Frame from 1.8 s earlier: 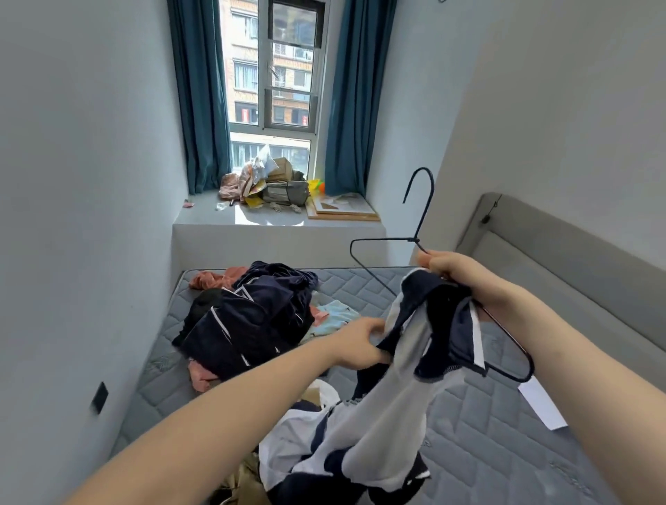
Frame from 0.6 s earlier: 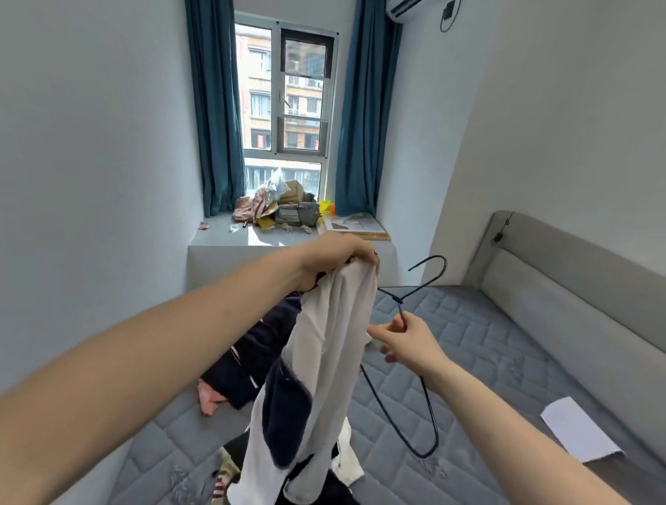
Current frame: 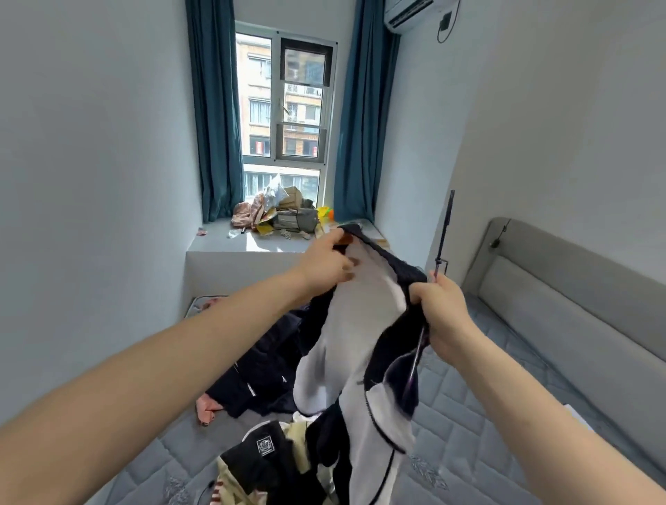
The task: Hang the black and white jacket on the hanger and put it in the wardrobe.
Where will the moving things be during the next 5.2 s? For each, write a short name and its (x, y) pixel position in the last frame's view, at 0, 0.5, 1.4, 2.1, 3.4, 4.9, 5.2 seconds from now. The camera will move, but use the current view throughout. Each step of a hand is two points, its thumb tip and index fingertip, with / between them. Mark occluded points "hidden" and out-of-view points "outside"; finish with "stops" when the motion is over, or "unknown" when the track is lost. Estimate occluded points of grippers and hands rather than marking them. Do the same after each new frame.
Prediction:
black and white jacket: (364, 349) (408, 399) (376, 347) (388, 450) (333, 399) (356, 434) (336, 409)
black wire hanger: (432, 302) (489, 295) (543, 358) (465, 312) (372, 428) (411, 363) (452, 358)
left hand: (351, 267)/(355, 247) (347, 339)/(349, 340) (349, 252)/(351, 264) (345, 429)/(348, 424) (361, 305)/(365, 309) (367, 383)/(365, 386) (332, 366)/(316, 339)
right hand: (413, 302)/(423, 285) (478, 297)/(480, 279) (541, 349)/(538, 346) (450, 316)/(455, 309) (332, 460)/(356, 412) (391, 334)/(407, 343) (439, 329)/(457, 338)

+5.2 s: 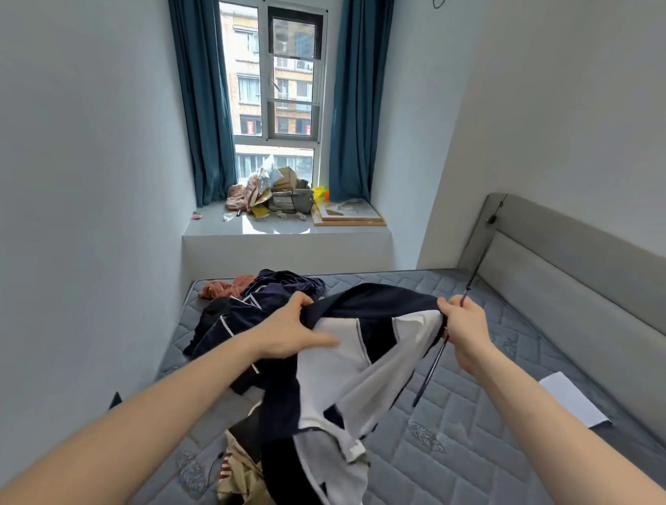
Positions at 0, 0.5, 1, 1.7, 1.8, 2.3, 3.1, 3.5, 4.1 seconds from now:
black and white jacket: (338, 380) (373, 423) (406, 385) (270, 392) (261, 390) (287, 368) (312, 329) (297, 326) (318, 335)
black wire hanger: (450, 328) (452, 315) (460, 279) (421, 340) (398, 340) (383, 332) (386, 298) (369, 289) (363, 285)
left hand: (333, 339)/(317, 315) (246, 309)/(261, 310) (381, 418)/(362, 408) (292, 276)/(280, 291) (278, 269)/(267, 285) (291, 242)/(289, 250) (342, 249)/(341, 238) (316, 220)/(316, 230) (307, 222)/(306, 225)
right hand: (437, 302)/(455, 309) (436, 306)/(453, 313) (435, 258)/(462, 269) (415, 331)/(435, 332) (392, 327)/(413, 331) (397, 290)/(391, 309) (384, 267)/(373, 278) (404, 347)/(400, 319) (477, 262)/(467, 264)

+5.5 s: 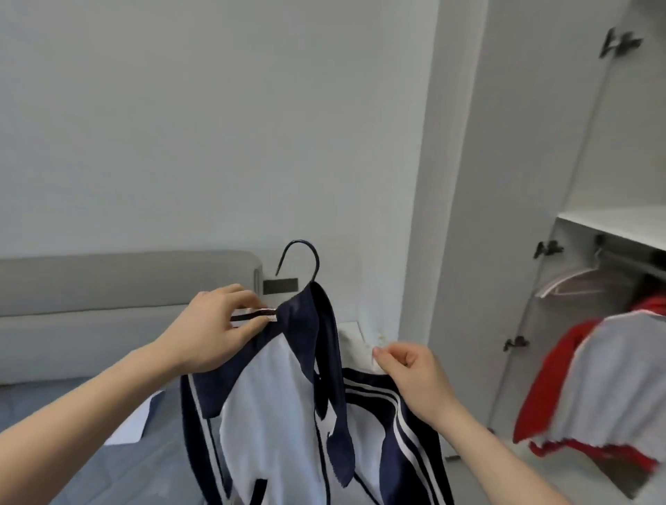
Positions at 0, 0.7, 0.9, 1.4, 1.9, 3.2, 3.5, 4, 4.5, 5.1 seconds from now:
black and white jacket: (307, 406) (482, 358) (541, 360) (643, 368) (633, 351) (600, 350) (615, 350) stops
black wire hanger: (312, 323) (531, 305) (591, 306) outside outside (650, 293) (653, 279) stops
blue hanger: hidden outside outside outside outside outside outside outside outside (566, 346)
left hand: (273, 316)/(268, 317) (475, 298)/(491, 278) (525, 292)/(539, 272) (602, 257)/(614, 240) (630, 235)/(637, 224) (644, 231)/(644, 225) (644, 231)/(646, 224) (643, 232)/(644, 225) (637, 233)/(642, 225) (475, 327)/(480, 319)
right hand: (373, 349)/(399, 379) (572, 377)/(592, 410) (627, 390)/(630, 418) outside outside/(656, 348) (631, 328)/(637, 336) outside outside (644, 330)/(634, 335) (514, 338)/(520, 340)

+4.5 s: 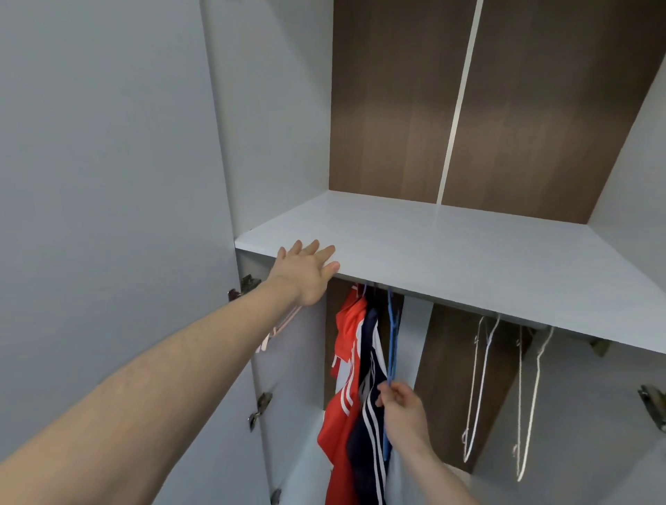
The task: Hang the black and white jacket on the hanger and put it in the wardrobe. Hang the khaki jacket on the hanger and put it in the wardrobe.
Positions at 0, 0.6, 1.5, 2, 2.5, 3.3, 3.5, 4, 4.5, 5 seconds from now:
blue hanger: (391, 359) (321, 450) hidden hidden hidden hidden hidden hidden hidden hidden
left hand: (333, 262)/(330, 244) outside unknown
right hand: (382, 386)/(378, 400) outside unknown

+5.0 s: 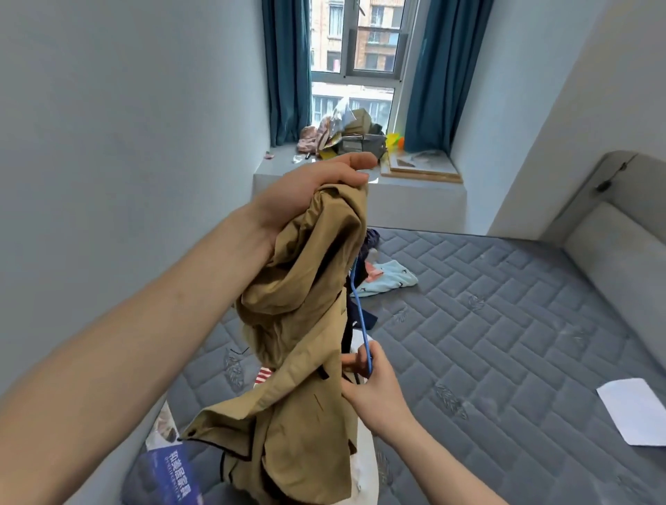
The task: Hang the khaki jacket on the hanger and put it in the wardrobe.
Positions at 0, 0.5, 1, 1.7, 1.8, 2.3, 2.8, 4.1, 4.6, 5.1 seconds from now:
blue hanger: (361, 318) (383, 317) (416, 298) (483, 274) (473, 274) (449, 278) (447, 279) (437, 377) (438, 183) (467, 170)
khaki jacket: (300, 349) (308, 349) (338, 387) (343, 367) (357, 381) (359, 391) (358, 396) (357, 397) (394, 365) (404, 345)
left hand: (364, 178)/(379, 166) (338, 173)/(342, 162) (358, 423)/(341, 384) (321, 294)/(313, 285) (334, 338)/(319, 307) (350, 335)/(348, 288) (353, 336)/(356, 352) (401, 311)/(409, 310) (349, 312)/(358, 305) (326, 255)/(343, 243)
right hand: (331, 379)/(362, 369) (355, 363)/(373, 364) (381, 315)/(396, 326) (430, 290)/(453, 309) (424, 287)/(446, 307) (413, 304)/(441, 325) (420, 313)/(447, 335) (397, 329)/(393, 340) (450, 260)/(451, 237) (481, 249)/(479, 231)

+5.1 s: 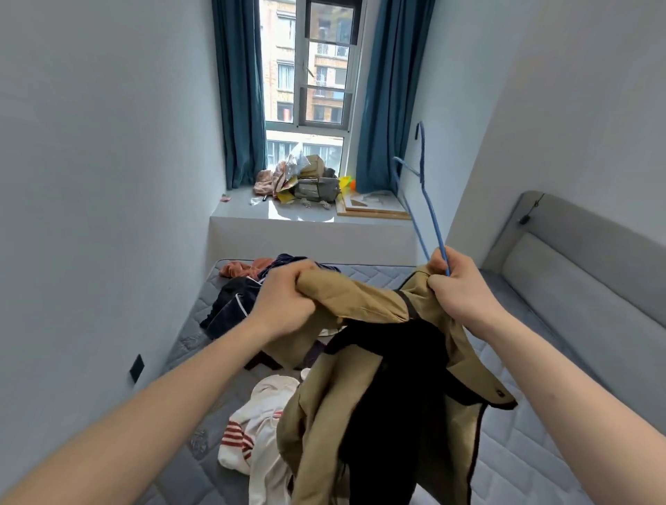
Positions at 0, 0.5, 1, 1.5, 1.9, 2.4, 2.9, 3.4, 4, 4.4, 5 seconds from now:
blue hanger: (425, 219) (387, 234) (421, 282) (421, 265) (410, 268) (398, 299) (384, 309) (396, 293) (394, 290) (397, 284) (413, 263)
khaki jacket: (385, 380) (375, 389) (362, 394) (330, 363) (269, 355) (274, 347) (299, 330) (299, 316) (316, 301) (331, 307) (334, 290)
left hand: (307, 300)/(323, 287) (326, 280)/(321, 265) (418, 402)/(387, 372) (306, 292)/(319, 292) (282, 206)/(280, 225) (266, 217)/(256, 232) (316, 188)/(311, 206) (327, 144)/(322, 166) (378, 125)/(391, 139) (329, 303)/(344, 286) (359, 186)/(338, 183)
right hand: (443, 285)/(440, 270) (420, 293)/(421, 277) (398, 305)/(408, 289) (391, 275)/(403, 262) (420, 269)/(421, 297) (467, 315)/(439, 315) (431, 335)/(415, 344) (448, 310)/(431, 324) (425, 297)/(426, 337) (440, 291)/(430, 334) (450, 278)/(431, 306)

